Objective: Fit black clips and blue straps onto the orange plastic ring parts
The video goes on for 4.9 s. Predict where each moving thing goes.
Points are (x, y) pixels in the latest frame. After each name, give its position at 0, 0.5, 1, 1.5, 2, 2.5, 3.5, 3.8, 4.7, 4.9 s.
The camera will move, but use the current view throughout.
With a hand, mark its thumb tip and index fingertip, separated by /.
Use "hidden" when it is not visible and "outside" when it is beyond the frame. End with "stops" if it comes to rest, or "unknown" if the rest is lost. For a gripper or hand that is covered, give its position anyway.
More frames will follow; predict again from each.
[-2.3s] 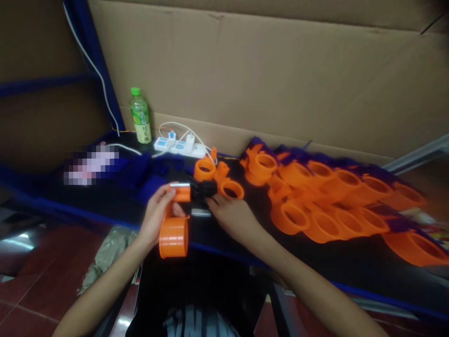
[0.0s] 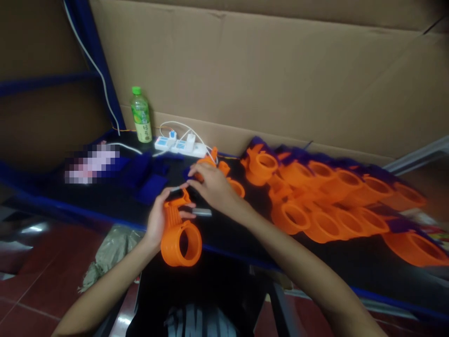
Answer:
orange plastic ring part: (180, 236) (181, 240) (179, 249) (182, 255) (186, 274) (188, 272) (190, 258) (168, 245) (139, 253) (140, 257)
black clip: (175, 195) (178, 196) (180, 199) (183, 204) (189, 215) (187, 216) (181, 208) (183, 205) (189, 196) (190, 194)
small blue side plate: (192, 174) (194, 193) (196, 199) (192, 204) (201, 222) (200, 226) (192, 207) (155, 200) (154, 216) (160, 222)
left hand: (170, 189)/(182, 187) (174, 189)/(183, 189) (177, 191)/(189, 195) (178, 195)/(189, 209) (196, 220)/(193, 208) (195, 220)/(191, 210) (192, 216)/(196, 202) (156, 203)/(167, 193) (160, 217)/(163, 195) (170, 222)/(174, 198)
right hand: (191, 179)/(191, 178) (196, 202)/(186, 182) (197, 201)/(189, 192) (195, 212)/(189, 196) (206, 230)/(202, 215) (208, 233)/(200, 218) (204, 223)/(186, 208) (186, 196)/(170, 191) (163, 201)/(161, 200) (185, 198)/(157, 183)

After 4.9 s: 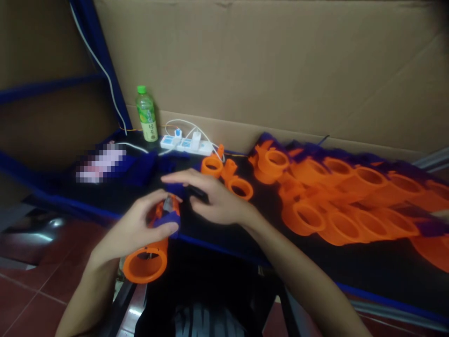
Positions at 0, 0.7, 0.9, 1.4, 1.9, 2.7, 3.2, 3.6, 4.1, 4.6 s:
orange plastic ring part: (148, 255) (155, 268) (152, 271) (144, 285) (147, 248) (168, 219) (191, 200) (196, 207) (203, 217) (205, 219)
black clip: (196, 193) (187, 228) (185, 229) (183, 244) hidden hidden hidden hidden hidden hidden
small blue side plate: (167, 220) (182, 239) (180, 242) (180, 260) (158, 217) (150, 190) (176, 182) (179, 184) (183, 186) (186, 191)
wide blue strap: hidden (174, 186) (174, 186) (174, 186) (176, 186) (197, 168) (198, 217) (195, 220) (209, 192) (211, 195)
left hand: (177, 220)/(181, 196) (184, 241)/(191, 218) (183, 246)/(192, 221) (190, 268)/(193, 243) (173, 218)/(172, 198) (151, 179)/(162, 171) (171, 173)/(183, 168) unknown
right hand: (192, 197)/(163, 182) (196, 241)/(183, 223) (195, 245)/(188, 228) (190, 256)/(188, 245) (182, 211)/(169, 185) (224, 165)/(225, 144) (222, 199)/(206, 194) (191, 241)/(195, 196) (214, 199)/(214, 182) (215, 204)/(214, 186)

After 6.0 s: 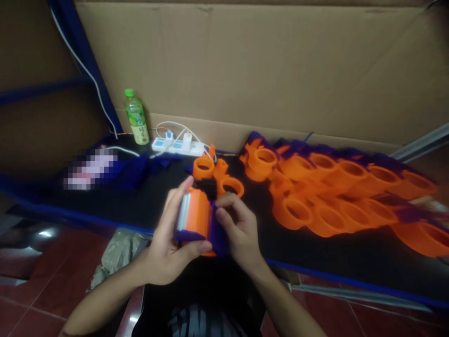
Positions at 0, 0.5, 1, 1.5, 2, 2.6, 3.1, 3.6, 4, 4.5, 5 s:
orange plastic ring part: (198, 220) (204, 232) (209, 237) (210, 223) (219, 184) (231, 153) (231, 156) (233, 159) (233, 159) (230, 161) (234, 163)
orange plastic ring part: (228, 183) (228, 183) (228, 183) (228, 183) (228, 183) (228, 183) (228, 183) (228, 187) (233, 177) (174, 215) (165, 221)
small blue side plate: (191, 237) (197, 254) (199, 260) (204, 243) (201, 151) (228, 142) (229, 145) (228, 145) (228, 145) (227, 146) (231, 147)
wide blue strap: (218, 229) (226, 236) (225, 243) (223, 228) (218, 161) hidden hidden hidden hidden hidden hidden
left hand: (210, 240)/(186, 176) (217, 265)/(200, 187) (216, 273)/(205, 192) (216, 243)/(195, 183) (188, 190)/(168, 160) (225, 227)/(238, 209) (224, 227)/(235, 211) (213, 221)/(224, 207) (201, 202)/(207, 193) (170, 182)/(181, 187) (158, 181)/(173, 189)
right hand: (217, 205)/(216, 213) (225, 212)/(225, 218) (220, 212)/(227, 222) (228, 211)/(220, 212) (220, 201)/(226, 160) (226, 155)/(236, 154) (226, 157)/(237, 159) (223, 195)/(222, 179) (234, 190)/(225, 170) (228, 170)/(226, 160) (235, 168)/(233, 167)

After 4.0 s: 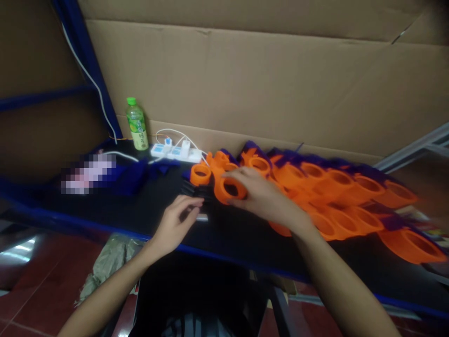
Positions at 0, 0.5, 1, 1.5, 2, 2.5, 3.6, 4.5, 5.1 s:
orange plastic ring part: (228, 185) (173, 221) (164, 227) (163, 225) (167, 234) (169, 245) (165, 231) (163, 230) (161, 230)
silver metal strip: hidden hidden hidden (194, 217) (194, 217) (190, 197) (168, 185) (164, 185) (161, 186)
black clip: hidden hidden hidden hidden hidden hidden (182, 192) (168, 195) (162, 191)
left hand: (197, 208)/(203, 199) (168, 188)/(179, 193) (157, 187)/(171, 195) (161, 185)/(174, 189) (171, 191)/(178, 199) (182, 200)/(187, 204) (160, 189)/(170, 198) unknown
right hand: (230, 197)/(222, 178) (224, 177)/(222, 168) (231, 176)/(229, 175) (202, 221)/(201, 222) (201, 215)/(203, 216) (192, 201)/(193, 203) (194, 193)/(187, 186) (178, 190)/(175, 190) (183, 170)/(182, 172)

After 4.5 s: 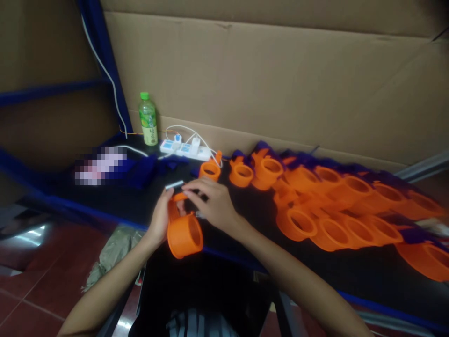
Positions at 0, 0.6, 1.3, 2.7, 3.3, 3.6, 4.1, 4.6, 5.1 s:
orange plastic ring part: (177, 226) (176, 226) (190, 233) (186, 236) (189, 238) (191, 242) (189, 233) (169, 237) (170, 237)
silver metal strip: (174, 181) (171, 181) (189, 186) (185, 189) (186, 191) (187, 191) (186, 187) hidden hidden
black clip: (178, 191) (172, 187) (189, 192) (188, 195) (187, 196) (188, 197) (186, 192) hidden hidden
small blue side plate: hidden hidden (199, 184) (199, 197) (197, 201) (198, 202) (194, 198) (169, 194) (170, 193)
wide blue strap: hidden hidden hidden hidden hidden hidden hidden (160, 165) (151, 162)
right hand: (189, 186)/(185, 187) (192, 167)/(190, 169) (199, 190)/(194, 174) (203, 205)/(194, 186) (202, 208)/(195, 188) (202, 208)/(195, 189) (201, 202)/(191, 186) (165, 159)/(162, 157) (152, 160)/(154, 151)

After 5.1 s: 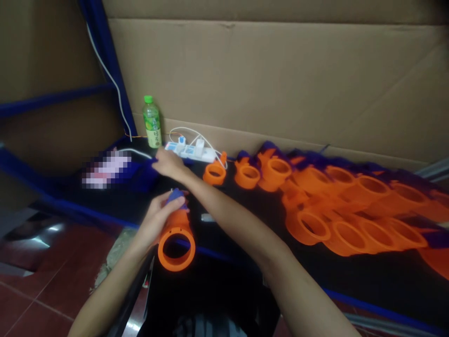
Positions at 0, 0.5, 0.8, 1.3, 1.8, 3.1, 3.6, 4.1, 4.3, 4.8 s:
orange plastic ring part: (176, 242) (187, 220) (191, 224) (196, 230) (194, 240) (193, 225) (247, 160) (247, 161) (248, 160) (246, 154)
silver metal strip: hidden hidden hidden hidden (169, 198) (168, 188) hidden hidden hidden hidden
small blue side plate: (175, 197) (168, 182) (172, 184) (178, 193) (176, 214) (177, 198) (244, 137) (246, 144) stops
wide blue strap: (156, 165) (191, 185) (190, 193) (199, 201) (198, 212) (196, 203) (254, 145) hidden hidden hidden
left hand: (182, 196)/(185, 192) (176, 181)/(182, 181) (179, 183)/(184, 182) (188, 191)/(186, 183) (193, 214)/(185, 188) (194, 196)/(184, 182) (196, 198)/(192, 179) (198, 201)/(202, 195) (199, 201)/(203, 197) (201, 202)/(205, 200)
right hand: (156, 163)/(158, 154) (201, 188)/(198, 185) (206, 200)/(199, 192) (214, 207)/(208, 199) (203, 207)/(197, 202) (193, 251)/(207, 207) (240, 168)/(260, 148) (244, 164)/(262, 149) (242, 164)/(262, 147) (229, 169)/(232, 156)

